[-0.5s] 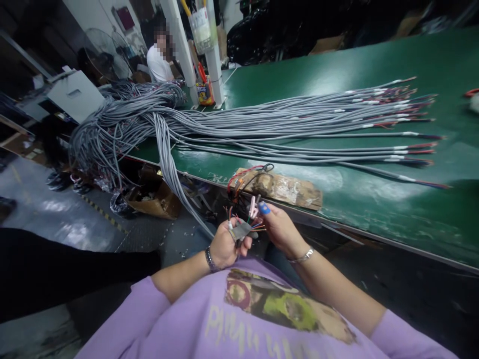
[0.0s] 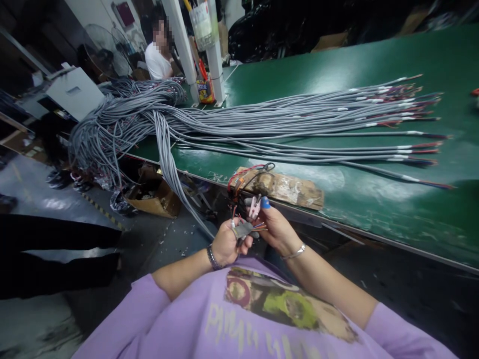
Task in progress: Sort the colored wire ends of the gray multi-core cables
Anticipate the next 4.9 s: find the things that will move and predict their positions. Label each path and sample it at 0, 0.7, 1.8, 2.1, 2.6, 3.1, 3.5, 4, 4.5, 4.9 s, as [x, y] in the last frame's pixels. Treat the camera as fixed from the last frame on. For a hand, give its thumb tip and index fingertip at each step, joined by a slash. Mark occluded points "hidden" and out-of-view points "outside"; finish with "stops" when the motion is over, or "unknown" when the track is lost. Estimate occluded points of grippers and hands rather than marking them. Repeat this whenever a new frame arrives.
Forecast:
left hand: [253, 223]/[245, 228] [251, 221]/[243, 229] [251, 218]/[242, 227] [253, 218]/[243, 226] [251, 219]/[242, 226] [246, 224]/[240, 231] [255, 234]/[247, 240] [253, 231]/[245, 237] [251, 229]/[244, 235] [249, 226]/[241, 232]

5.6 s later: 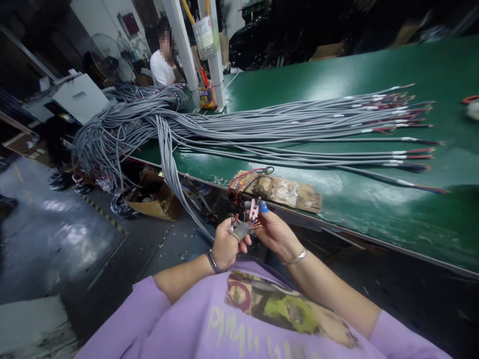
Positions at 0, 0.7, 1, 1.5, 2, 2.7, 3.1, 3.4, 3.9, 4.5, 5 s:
left hand: [251, 220]/[243, 228] [250, 230]/[243, 237] [250, 231]/[243, 238] [249, 227]/[241, 233] [253, 221]/[244, 229] [252, 234]/[245, 241] [260, 240]/[250, 246] [254, 230]/[245, 239] [244, 226]/[239, 233] stops
right hand: [258, 202]/[247, 215] [250, 228]/[246, 229] [247, 227]/[249, 230] [258, 215]/[252, 224] [258, 201]/[248, 206] [252, 228]/[256, 234] [249, 227]/[249, 235] [255, 229]/[254, 234] [243, 224]/[249, 231] [246, 223]/[253, 234] [247, 228]/[252, 235]

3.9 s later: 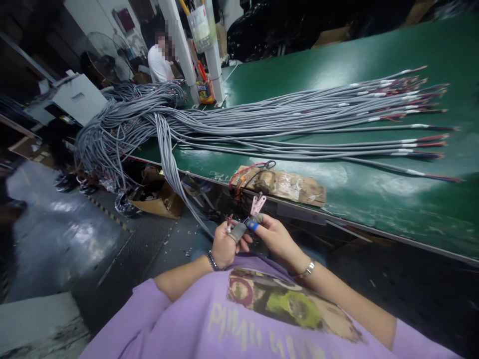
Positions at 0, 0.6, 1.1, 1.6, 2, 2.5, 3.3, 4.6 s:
left hand: [246, 222]/[241, 229] [244, 219]/[239, 227] [244, 220]/[239, 228] [244, 220]/[239, 227] [244, 220]/[239, 228] [243, 217]/[238, 226] [256, 218]/[248, 225] [253, 216]/[246, 226]
right hand: [244, 220]/[251, 226] [248, 219]/[256, 229] [249, 224]/[255, 230] [250, 225]/[255, 230] [249, 224]/[255, 231] [257, 220]/[259, 229] [261, 195]/[250, 207] [262, 193]/[251, 204]

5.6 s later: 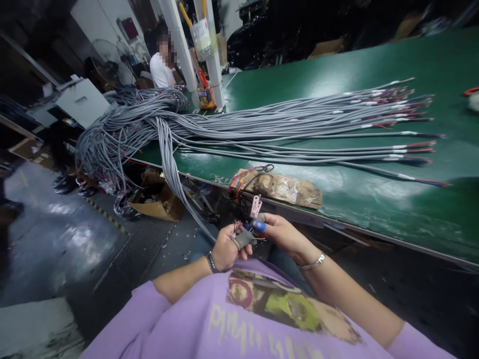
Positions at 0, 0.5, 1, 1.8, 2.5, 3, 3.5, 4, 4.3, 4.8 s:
left hand: [254, 232]/[247, 239] [255, 222]/[251, 231] [256, 223]/[251, 230] [251, 221]/[249, 229] [248, 223]/[246, 231] [250, 231]/[246, 237] [243, 222]/[242, 232] [244, 222]/[242, 230] [250, 227]/[246, 233] [253, 230]/[250, 231]
right hand: [254, 222]/[258, 226] [262, 200]/[259, 215] [260, 195]/[248, 209] [264, 198]/[253, 210] [267, 202]/[250, 211] [250, 225]/[253, 231] [251, 225]/[254, 231] [258, 220]/[256, 226] [260, 206]/[250, 216] [258, 197]/[249, 203]

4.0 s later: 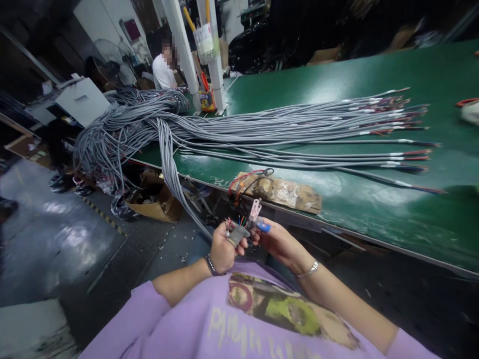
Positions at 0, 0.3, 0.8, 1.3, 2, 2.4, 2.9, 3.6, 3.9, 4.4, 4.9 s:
left hand: [243, 225]/[241, 233] [249, 230]/[245, 236] [252, 233]/[249, 234] [251, 234]/[250, 235] [253, 244]/[247, 244] [252, 234]/[247, 243] [244, 227]/[242, 228] [250, 232]/[246, 235] [245, 226]/[241, 231] [252, 226]/[260, 230] [246, 230]/[257, 230]
right hand: [258, 223]/[255, 229] [260, 209]/[249, 219] [258, 200]/[249, 206] [259, 199]/[251, 206] [250, 229]/[252, 233] [250, 229]/[252, 233] [264, 204]/[252, 211] [261, 199]/[251, 206] [269, 205]/[258, 213] [285, 229]/[284, 232] [270, 255]/[265, 242]

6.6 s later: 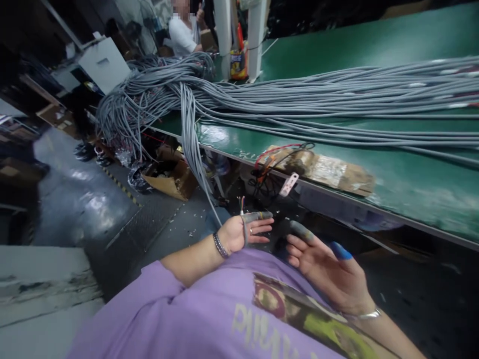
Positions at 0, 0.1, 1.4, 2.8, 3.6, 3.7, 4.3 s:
bunch of gray multi-core cables: [200, 174] [199, 173] [196, 163] [196, 161] [196, 160] stops
left hand: [256, 217]/[269, 217] [256, 217]/[269, 218] [273, 231]/[266, 228] [281, 218]/[266, 225] [275, 210]/[263, 221] [273, 208]/[263, 219] [270, 206]/[258, 218]
right hand: [330, 240]/[296, 228] [327, 237]/[295, 228] [258, 216]/[270, 220] [268, 208]/[270, 212] [270, 207]/[275, 216] [270, 208]/[274, 217] [274, 208]/[276, 219]

